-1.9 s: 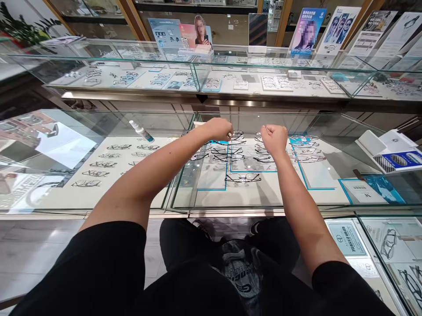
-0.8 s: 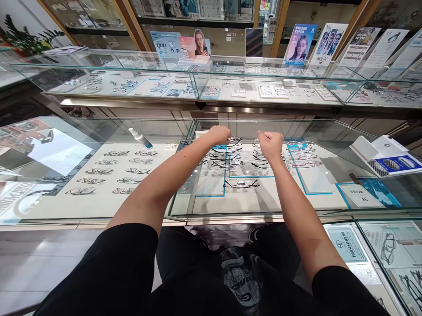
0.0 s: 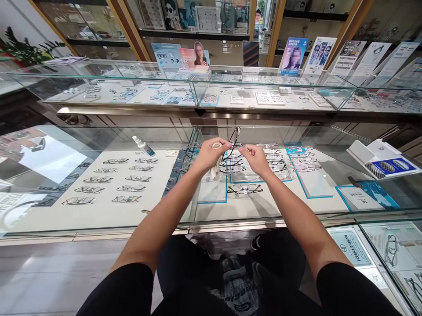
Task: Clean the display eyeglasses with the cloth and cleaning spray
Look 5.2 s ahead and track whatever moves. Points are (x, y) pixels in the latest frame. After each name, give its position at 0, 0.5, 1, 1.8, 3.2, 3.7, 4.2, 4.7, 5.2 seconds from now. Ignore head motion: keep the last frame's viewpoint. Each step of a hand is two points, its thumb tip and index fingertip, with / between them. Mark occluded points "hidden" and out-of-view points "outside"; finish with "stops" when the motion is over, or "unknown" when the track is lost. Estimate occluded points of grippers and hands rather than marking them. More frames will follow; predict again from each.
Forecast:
black half-rim eyeglasses: (234, 144) (230, 149) (229, 148) (232, 149) (225, 144) (232, 149) (240, 146) (243, 144) (243, 143)
beige cleaning cloth: (215, 162) (210, 163) (210, 166) (209, 165) (208, 165) (210, 167) (191, 187) (175, 188) (175, 188)
small white spray bottle: (144, 147) (144, 147) (144, 147) (144, 147) (144, 147) (144, 147) (144, 147) (144, 147) (135, 147)
left hand: (233, 144)/(229, 148) (232, 153)/(229, 157) (229, 151)/(229, 155) (229, 153)/(228, 156) (227, 151)/(226, 154) (230, 154)/(230, 157) (188, 171)/(186, 168) (149, 161)/(133, 156) (146, 145)/(140, 141)
right hand: (237, 147)/(249, 157) (229, 154)/(234, 157) (236, 149)/(239, 154) (242, 151)/(237, 148) (226, 161)/(224, 149) (226, 160)/(225, 154) (236, 151)/(231, 150) (240, 148)/(237, 147) (240, 148)/(236, 147)

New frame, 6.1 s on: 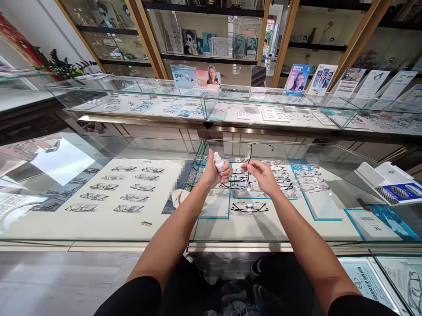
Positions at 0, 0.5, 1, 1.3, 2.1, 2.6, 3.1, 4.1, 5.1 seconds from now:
black half-rim eyeglasses: (250, 162) (244, 165) (241, 165) (250, 159) (257, 157) (255, 158) (254, 159) (255, 158) (252, 162)
beige cleaning cloth: (181, 199) (181, 199) (181, 199) (181, 199) (181, 199) (181, 199) (181, 199) (208, 176) (236, 178)
small white spray bottle: (219, 163) (226, 167) (228, 167) (232, 170) (172, 149) (134, 167) (134, 173) stops
left hand: (211, 146)/(221, 170) (228, 156)/(231, 172) (231, 159)/(233, 173) (238, 165)/(233, 179) (181, 151)/(179, 148) (146, 168)/(137, 164) (175, 184)/(170, 181) (208, 158)/(203, 153) (232, 159)/(229, 160)
right hand: (247, 165)/(244, 169) (242, 170)/(240, 175) (240, 173)/(237, 177) (249, 163)/(245, 167) (256, 159)/(251, 162) (255, 161)/(250, 163) (254, 162)/(250, 164) (255, 162)/(250, 164) (252, 166)/(246, 168)

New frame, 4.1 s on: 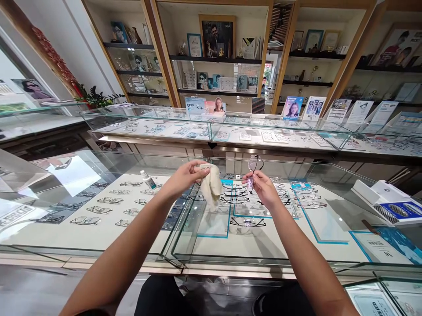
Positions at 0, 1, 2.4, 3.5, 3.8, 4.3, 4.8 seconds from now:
black half-rim eyeglasses: (253, 171) (250, 174) (242, 176) (240, 179) (239, 180) (241, 181) (242, 157)
beige cleaning cloth: (211, 183) (236, 188) (239, 185) (242, 179) (243, 178) (242, 182) (241, 157)
left hand: (212, 170)/(209, 167) (233, 172)/(230, 174) (237, 175)/(236, 178) (241, 177)/(239, 180) (243, 182)/(240, 182) (243, 182)/(240, 177) (245, 150)/(239, 151)
right hand: (253, 174)/(248, 177) (249, 178)/(245, 180) (241, 182)/(238, 187) (240, 185)/(237, 190) (240, 187)/(237, 192) (240, 186)/(238, 193) (241, 161)/(242, 169)

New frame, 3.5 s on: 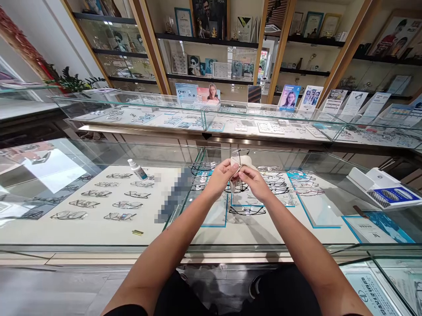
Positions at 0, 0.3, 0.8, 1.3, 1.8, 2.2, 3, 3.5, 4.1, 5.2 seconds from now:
black half-rim eyeglasses: (239, 167) (238, 168) (239, 169) (241, 140) (239, 140) (239, 140) (236, 139) (235, 136) (240, 127) (242, 125)
beige cleaning cloth: (241, 167) (242, 165) (241, 169) (243, 140) (239, 136) (238, 139) (235, 136) (232, 135) (230, 130) (232, 153)
left hand: (240, 164)/(237, 169) (242, 170)/(238, 170) (242, 169)/(238, 164) (246, 132)/(238, 134) (236, 135)/(234, 138) (239, 121)/(233, 135) (233, 121)/(233, 136) (239, 134)/(236, 135) (224, 112)/(231, 123) (234, 132)/(232, 150)
right hand: (238, 172)/(235, 178) (239, 174)/(235, 181) (239, 174)/(236, 181) (241, 145)/(241, 154) (240, 145)/(240, 156) (238, 143)/(236, 156) (233, 143)/(232, 154) (236, 141)/(236, 153) (240, 130)/(235, 137) (241, 127)/(237, 136)

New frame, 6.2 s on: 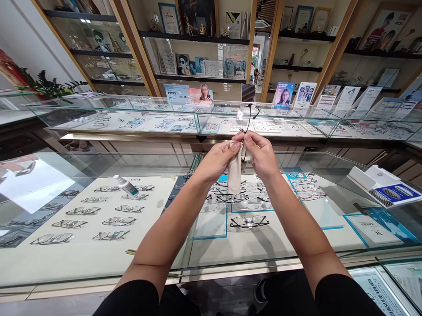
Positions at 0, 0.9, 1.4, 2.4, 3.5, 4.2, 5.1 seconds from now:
black half-rim eyeglasses: (247, 130) (250, 128) (247, 131) (249, 128) (269, 125) (244, 159) (230, 135)
beige cleaning cloth: (235, 167) (243, 153) (242, 159) (237, 160) (199, 165) (208, 163) (185, 148)
left hand: (246, 142)/(240, 154) (256, 148)/(251, 144) (241, 138)/(240, 153) (246, 145)/(241, 151) (225, 144)/(203, 163) (242, 171)/(235, 146) (219, 143)/(207, 126)
right hand: (243, 135)/(234, 141) (249, 130)/(238, 136) (243, 136)/(232, 140) (245, 135)/(234, 133) (276, 122)/(268, 135) (248, 157)/(254, 174) (247, 149)/(252, 128)

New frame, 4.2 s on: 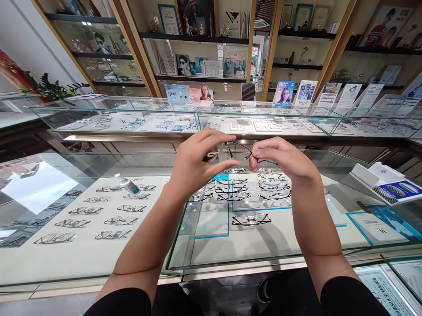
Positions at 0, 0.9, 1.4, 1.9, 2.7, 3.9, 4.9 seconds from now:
black half-rim eyeglasses: (245, 154) (230, 130) (233, 128) (230, 123) (225, 122) (231, 123) (230, 125)
beige cleaning cloth: (208, 159) (185, 143) (188, 143) (185, 146) (181, 143) stops
left hand: (244, 166)/(236, 141) (219, 138)/(207, 121) (222, 141)/(203, 115) (219, 133)/(197, 117) (212, 131)/(190, 114) (213, 131)/(200, 119) (214, 134)/(201, 122)
right hand: (249, 152)/(255, 169) (248, 144)/(253, 123) (250, 141)/(256, 123) (251, 137)/(255, 116) (251, 135)/(253, 116) (252, 134)/(256, 114) (248, 135)/(253, 117)

